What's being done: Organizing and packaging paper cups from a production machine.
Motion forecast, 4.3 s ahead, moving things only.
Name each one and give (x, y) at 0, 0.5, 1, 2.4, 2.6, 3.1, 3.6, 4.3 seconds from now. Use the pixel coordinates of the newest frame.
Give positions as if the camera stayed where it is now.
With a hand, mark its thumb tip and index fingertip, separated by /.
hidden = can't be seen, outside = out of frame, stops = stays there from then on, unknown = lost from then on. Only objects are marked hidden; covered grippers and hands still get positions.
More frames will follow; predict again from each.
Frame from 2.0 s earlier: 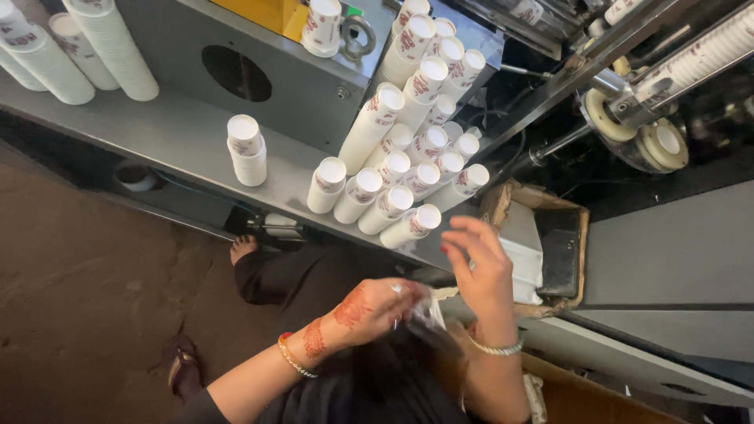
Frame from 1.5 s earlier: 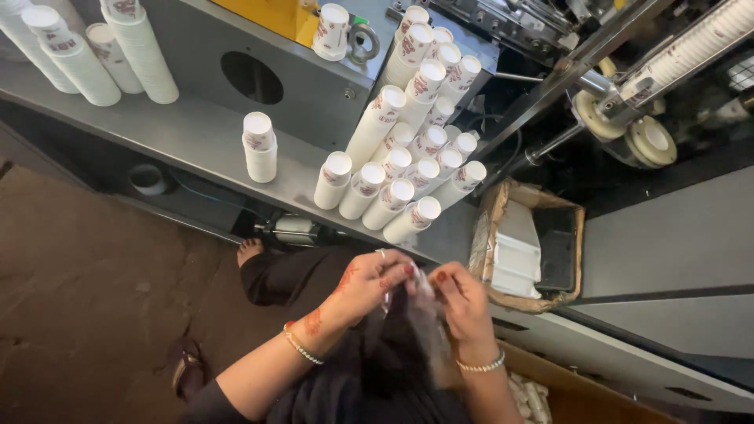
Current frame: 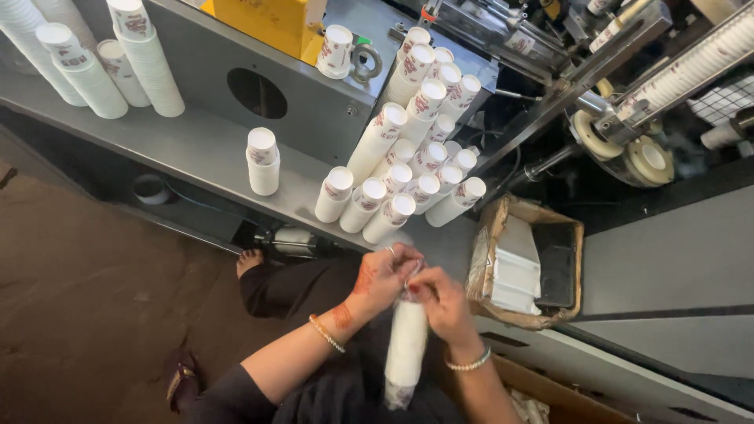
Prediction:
stack of white paper cups: (406, 344) (405, 361) hidden hidden hidden hidden hidden hidden
stack of white paper cups: (456, 201) (456, 201) (456, 201) (456, 201) (456, 201) (456, 201) (456, 201) (412, 330)
clear plastic sleeve: (405, 342) (405, 361) hidden hidden hidden hidden hidden hidden
clear plastic sleeve: hidden hidden hidden (414, 331) (418, 338) (433, 331) (445, 249) (412, 330)
left hand: (414, 263)/(417, 258) (441, 328)/(438, 312) (435, 299)/(420, 302) (412, 278)/(418, 279) (424, 294)/(434, 279) (427, 311)/(417, 310) (418, 233)/(422, 233) (421, 261)/(424, 256)
right hand: (416, 286)/(416, 283) (436, 357)/(444, 341) (512, 291)/(517, 289) (450, 303)/(435, 300) (417, 303)/(417, 291) (428, 295)/(430, 299) (454, 206)/(453, 206) (430, 280)/(429, 278)

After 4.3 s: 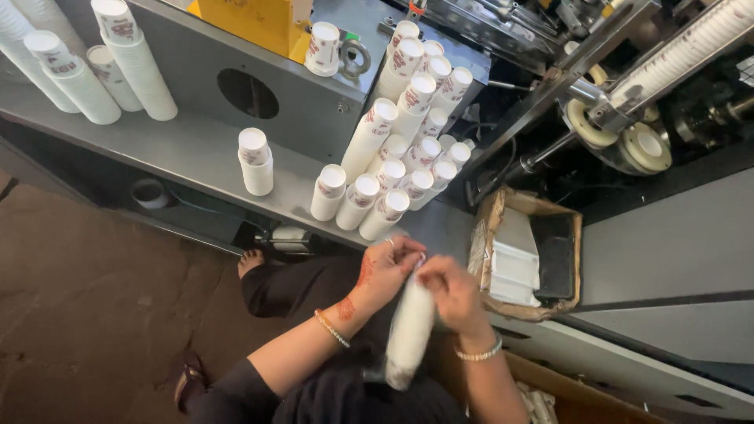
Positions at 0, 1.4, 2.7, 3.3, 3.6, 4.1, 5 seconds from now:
stack of white paper cups: (416, 185) (416, 185) (416, 185) (416, 185) (416, 185) (416, 185) (403, 312)
clear plastic sleeve: hidden (504, 242) (417, 325) (427, 326) (429, 319) (431, 332) (402, 317)
left hand: (417, 257)/(421, 252) (415, 288)/(408, 292) (423, 301)/(411, 303) (409, 306)/(422, 299) (413, 280)/(422, 269) (432, 324)/(422, 319) (396, 263)/(398, 257)
right hand: (426, 276)/(425, 273) (504, 236)/(509, 235) (443, 210)/(447, 199) (440, 255)/(438, 244) (436, 303)/(436, 300) (424, 286)/(425, 289) (419, 262)/(418, 261)

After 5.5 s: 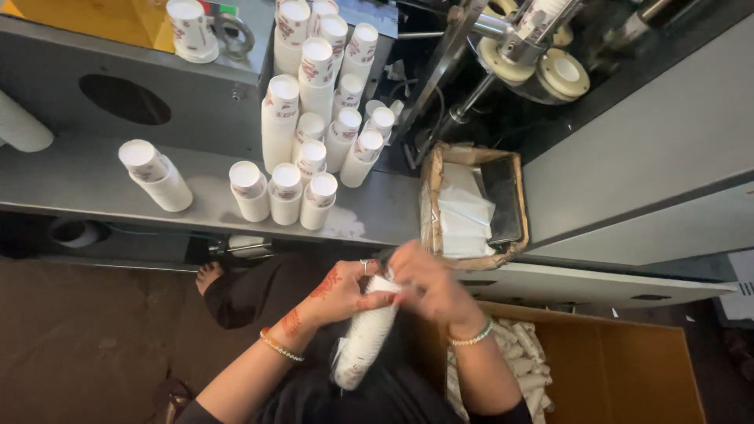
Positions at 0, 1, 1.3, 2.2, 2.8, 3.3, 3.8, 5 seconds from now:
stack of white paper cups: (360, 159) (360, 159) (360, 159) (360, 159) (363, 155) (350, 197) (347, 206) (347, 206)
clear plastic sleeve: hidden (456, 211) (459, 185) (372, 277) (374, 301) (381, 303) (388, 289) (387, 235)
left hand: (392, 300)/(387, 283) (368, 259)/(365, 263) (380, 242)/(379, 248) (370, 243)/(371, 245) (375, 275)/(380, 277) (373, 286)/(385, 280) (354, 255)/(363, 238) (360, 215)/(363, 212)
right hand: (391, 284)/(403, 279) (463, 183)/(467, 182) (487, 183)/(490, 179) (399, 256)/(398, 256) (372, 143)/(383, 137) (359, 203)/(369, 189) (398, 269)/(395, 272) (379, 174)/(379, 171)

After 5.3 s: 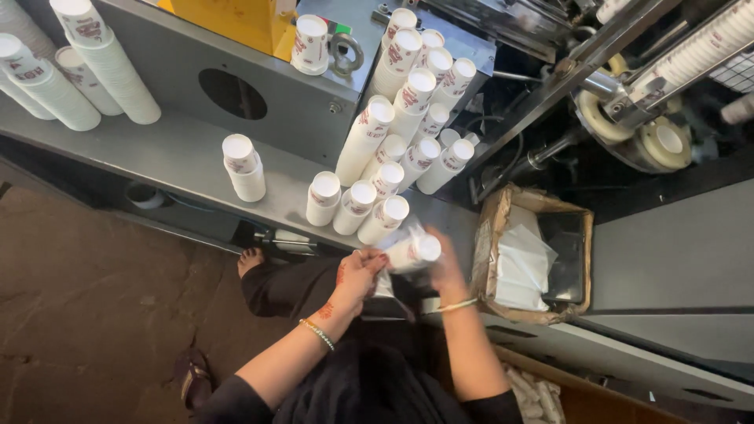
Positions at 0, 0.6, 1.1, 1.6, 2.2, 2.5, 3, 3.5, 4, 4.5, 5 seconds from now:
stack of white paper cups: (410, 252) (428, 369) (489, 363) hidden hidden hidden hidden hidden hidden hidden hidden
stack of white paper cups: (445, 166) (445, 166) (445, 166) (445, 166) (445, 166) (433, 193) (404, 233) (404, 233) (404, 233) (412, 268) (407, 356)
clear plastic sleeve: (408, 249) (421, 358) (482, 361) hidden hidden hidden hidden hidden hidden hidden hidden
clear plastic sleeve: hidden hidden (411, 343) (412, 300) (415, 328) (400, 335) (409, 317) (406, 338) (430, 283) (408, 268) (407, 350)
left hand: (384, 257)/(385, 257) (428, 295)/(435, 283) (440, 322)/(438, 313) (409, 268)/(404, 262) (416, 299)/(404, 300) (411, 312)/(398, 312) (405, 301)/(415, 293) (404, 291)/(402, 304) (413, 277)/(416, 274) (381, 264)/(382, 262) (416, 283)/(423, 277)
right hand: (417, 240)/(415, 237) (442, 305)/(440, 300) (492, 363)/(506, 354) (423, 307)/(419, 305) (460, 175)/(466, 171) (441, 191)/(459, 176) (431, 272)/(430, 258) (421, 295)/(420, 300) (443, 246)/(444, 247) (415, 251)/(413, 245) (428, 297)/(429, 296)

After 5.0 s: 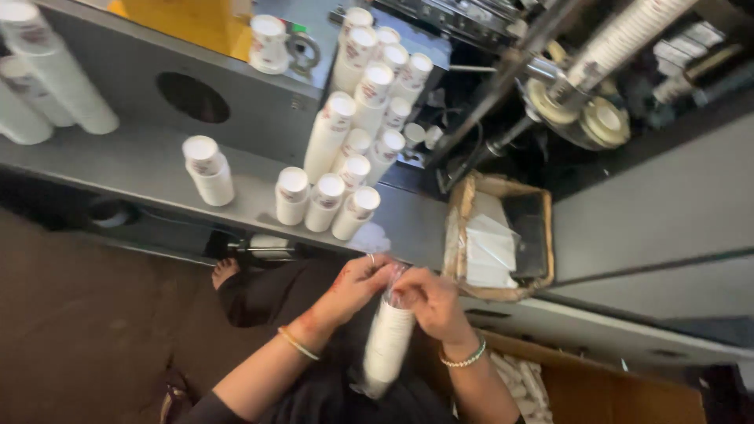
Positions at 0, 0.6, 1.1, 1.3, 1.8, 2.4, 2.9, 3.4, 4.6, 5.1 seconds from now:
stack of white paper cups: (386, 342) (504, 367) hidden hidden hidden hidden hidden hidden hidden hidden
stack of white paper cups: (384, 154) (384, 154) (384, 154) (384, 154) (384, 154) (375, 154) (372, 227) (369, 223) (384, 247) (383, 280)
clear plastic sleeve: (386, 337) (503, 368) hidden hidden hidden hidden hidden hidden hidden hidden
clear plastic sleeve: hidden hidden (478, 241) (480, 242) (417, 291) (395, 335) (398, 327) (403, 308) (422, 225) (386, 284)
left hand: (392, 272)/(399, 266) (403, 289)/(401, 289) (390, 282)/(386, 286) (391, 282)/(387, 287) (401, 262)/(404, 257) (396, 310)/(382, 310) (392, 310)/(398, 306) (380, 278)/(385, 267) (363, 243)/(366, 246) (362, 255)/(362, 251)
right hand: (403, 284)/(404, 282) (486, 334)/(497, 333) (473, 213)/(475, 210) (488, 222)/(482, 217) (439, 285)/(425, 283) (383, 155)/(390, 141) (388, 230)/(401, 221) (413, 294)/(406, 297) (395, 224)/(391, 229) (388, 239)/(389, 234)

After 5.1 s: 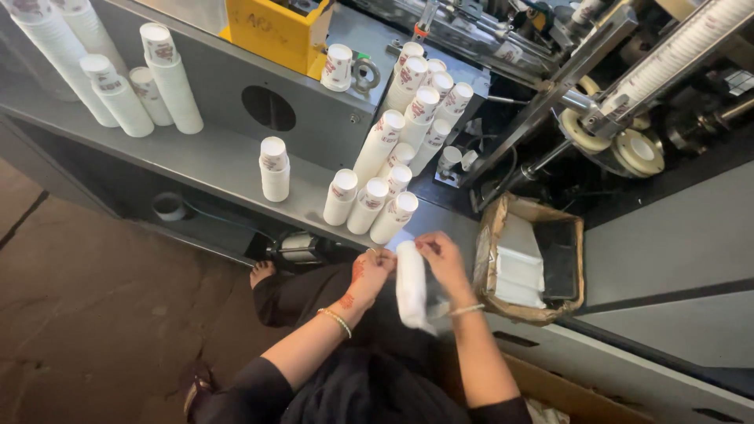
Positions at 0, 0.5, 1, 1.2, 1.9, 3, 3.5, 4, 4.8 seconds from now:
stack of white paper cups: (411, 285) (425, 344) (525, 375) hidden hidden hidden hidden hidden hidden
stack of white paper cups: (396, 181) (396, 181) (396, 181) (396, 181) (396, 181) (395, 182) (423, 226) (408, 234) (408, 234)
clear plastic sleeve: (412, 290) (427, 338) (524, 377) hidden hidden hidden hidden hidden hidden
clear plastic sleeve: hidden hidden hidden hidden (510, 255) (403, 317) (396, 317) (425, 310) (430, 322)
left hand: (392, 259)/(393, 256) (441, 311)/(446, 292) (425, 292)/(422, 288) (411, 268)/(409, 268) (431, 269)/(428, 268) (412, 293)/(396, 295) (403, 290)/(389, 293) (408, 288)/(420, 276) (427, 304)/(419, 301)
right hand: (419, 247)/(420, 242) (481, 269)/(479, 262) (513, 345)/(523, 346) (531, 273)/(526, 271) (524, 259)/(524, 256) (400, 184)/(410, 173) (428, 218)/(444, 214) (422, 278)/(419, 267) (420, 276)/(421, 279)

